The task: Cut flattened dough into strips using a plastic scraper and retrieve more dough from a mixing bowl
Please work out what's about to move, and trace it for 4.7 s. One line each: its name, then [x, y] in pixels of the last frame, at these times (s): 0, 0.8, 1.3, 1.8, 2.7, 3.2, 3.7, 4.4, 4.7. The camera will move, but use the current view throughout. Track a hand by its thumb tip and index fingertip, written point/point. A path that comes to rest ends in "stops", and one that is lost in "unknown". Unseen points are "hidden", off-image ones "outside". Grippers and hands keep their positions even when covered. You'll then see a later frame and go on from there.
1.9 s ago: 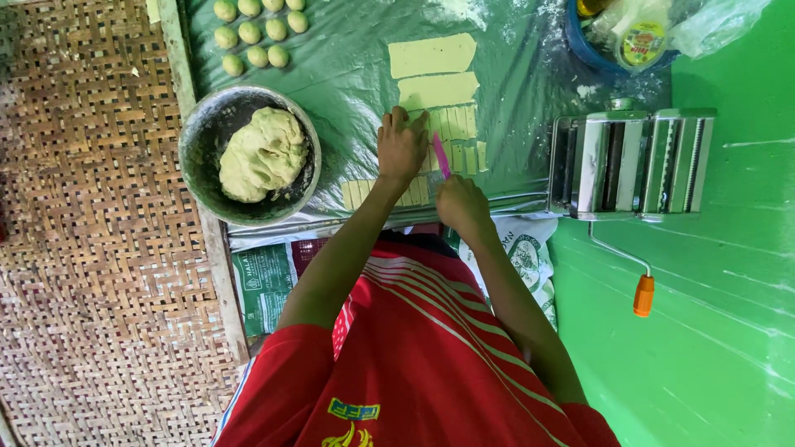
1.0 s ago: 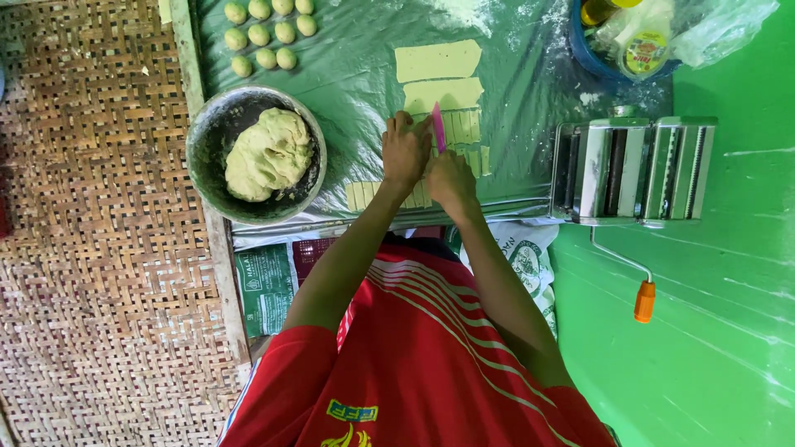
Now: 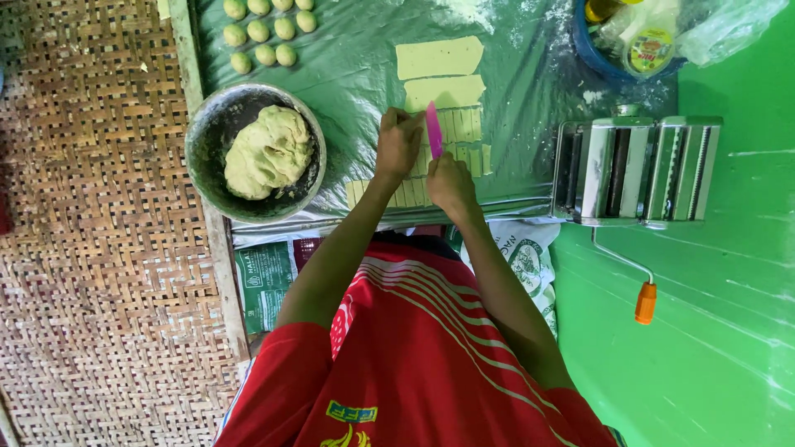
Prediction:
pink plastic scraper: [434, 133] [432, 144] [433, 159] [430, 133] [421, 132] [425, 152] [427, 154] [424, 131] [416, 136]
left hand: [420, 131]/[425, 113] [420, 131]/[423, 116] [418, 134]/[421, 117] [417, 135]/[414, 117] [414, 133]/[416, 121] [415, 133]/[415, 121] [414, 134]/[412, 123] [405, 132]/[405, 121] [405, 130]/[405, 121]
right hand: [433, 163]/[434, 174] [430, 175]/[435, 185] [432, 186]/[434, 204] [427, 161]/[430, 175] [420, 161]/[424, 174] [423, 184]/[429, 196] [426, 184]/[429, 198] [425, 159]/[427, 173] [417, 165]/[420, 175]

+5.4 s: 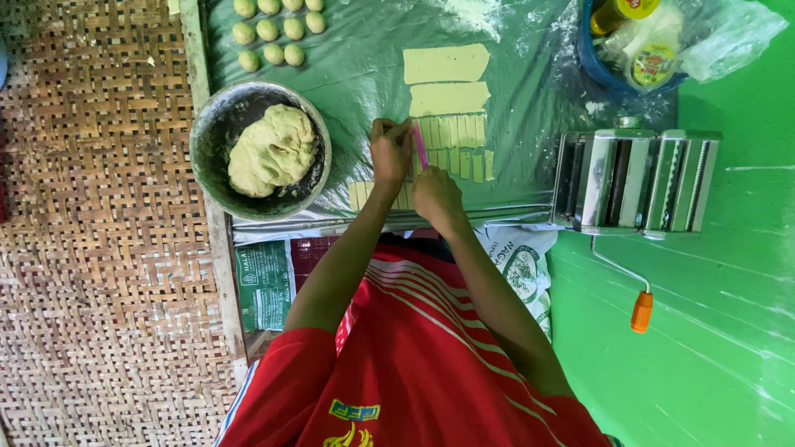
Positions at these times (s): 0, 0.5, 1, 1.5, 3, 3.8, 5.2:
pink plastic scraper: [420, 148] [424, 162] [425, 162] [442, 151] [453, 135] [383, 132] [509, 134]
small dough scrap: hidden hidden hidden [399, 133] [323, 149] hidden hidden
left hand: [410, 133]/[409, 120] [408, 133]/[407, 118] [406, 133]/[406, 121] [405, 131]/[409, 121] [318, 145]/[319, 135] [275, 147]/[255, 123] [297, 145]/[271, 106]
right hand: [419, 181]/[423, 192] [422, 193]/[427, 207] [426, 194]/[427, 211] [443, 183]/[438, 203] [454, 169]/[446, 179] [386, 168]/[378, 181] [501, 161]/[500, 169]

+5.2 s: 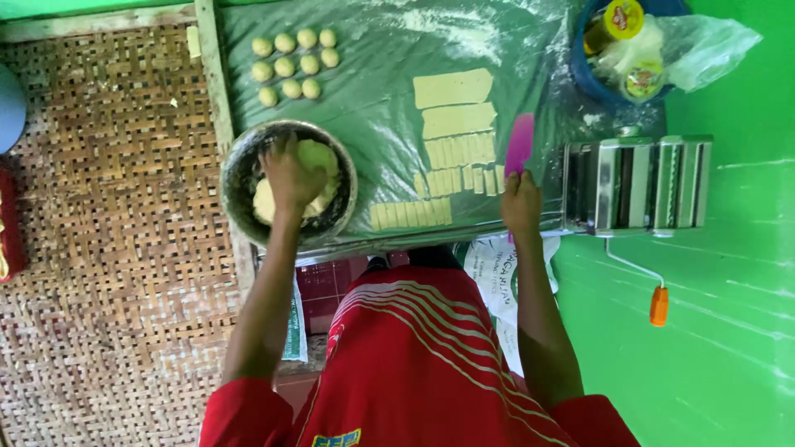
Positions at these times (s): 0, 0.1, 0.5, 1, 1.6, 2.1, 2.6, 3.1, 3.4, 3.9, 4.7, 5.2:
pink plastic scraper: [518, 148] [517, 137] [509, 128] [506, 136] [501, 137] [499, 126] [500, 124] [503, 118] [514, 121] [549, 132] [496, 121] [491, 125]
small dough scrap: hidden hidden hidden hidden hidden hidden hidden hidden [485, 115] [503, 111] [297, 210] hidden
left hand: [321, 171]/[295, 136] [359, 138]/[345, 146] [478, 123]/[481, 111] [489, 125]/[487, 106] [491, 129]/[489, 110] [487, 130]/[487, 108] [489, 128]/[488, 106] [490, 128]/[490, 108] [485, 117]/[489, 109] [504, 114]/[504, 110] [302, 199]/[297, 196] [456, 121]/[466, 109]
right hand: [513, 172]/[512, 180] [511, 164]/[511, 172] [511, 155]/[515, 162] [512, 163]/[515, 169] [495, 172]/[503, 176] [496, 156]/[498, 163] [498, 156]/[499, 169] [503, 144]/[501, 157] [511, 149]/[510, 159] [543, 155]/[534, 164] [498, 143]/[493, 154] [488, 155]/[493, 162]

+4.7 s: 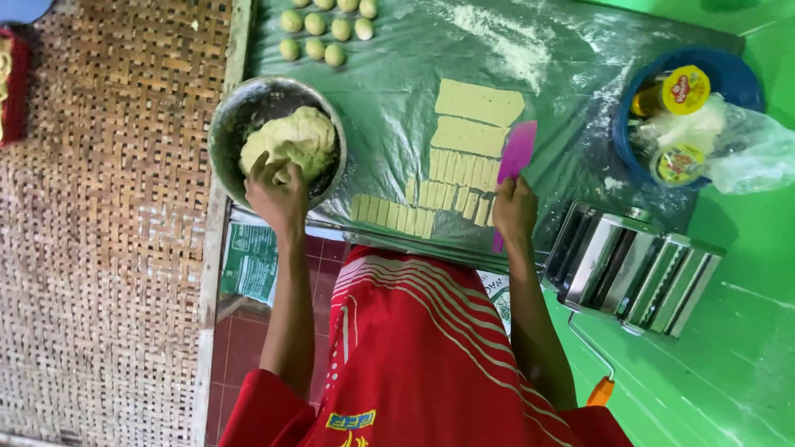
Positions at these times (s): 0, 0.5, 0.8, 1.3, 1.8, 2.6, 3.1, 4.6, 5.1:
pink plastic scraper: [515, 155] [509, 157] [506, 154] [505, 153] [500, 170] [504, 146] [498, 145] [496, 154] [508, 145]
left hand: [289, 166]/[286, 162] [473, 141]/[487, 132] [492, 145]/[503, 133] [494, 146]/[500, 136] [492, 147]/[500, 133] [489, 149]/[497, 135] [485, 144]/[493, 136] [484, 145]/[493, 132] [468, 136]/[478, 126]
right hand: [508, 179]/[500, 187] [493, 187]/[498, 195] [491, 187]/[496, 192] [496, 178]/[495, 193] [492, 194]/[491, 213] [496, 168]/[495, 186] [491, 169]/[490, 184] [486, 174]/[483, 194] [498, 168]/[493, 187]

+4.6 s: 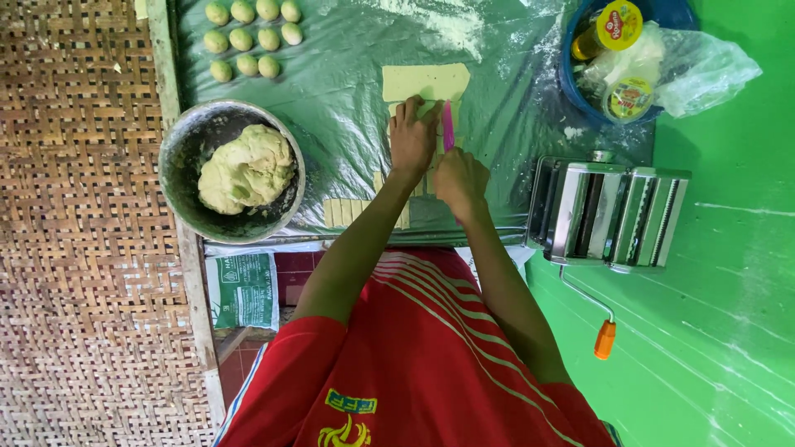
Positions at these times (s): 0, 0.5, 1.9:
pink plastic scraper: [448, 128] [457, 117] [436, 148]
left hand: [435, 122]/[440, 107] [417, 117]/[424, 105] [431, 118]/[427, 100]
right hand: [444, 151]/[446, 171] [453, 142]/[454, 162] [429, 176]/[437, 185]

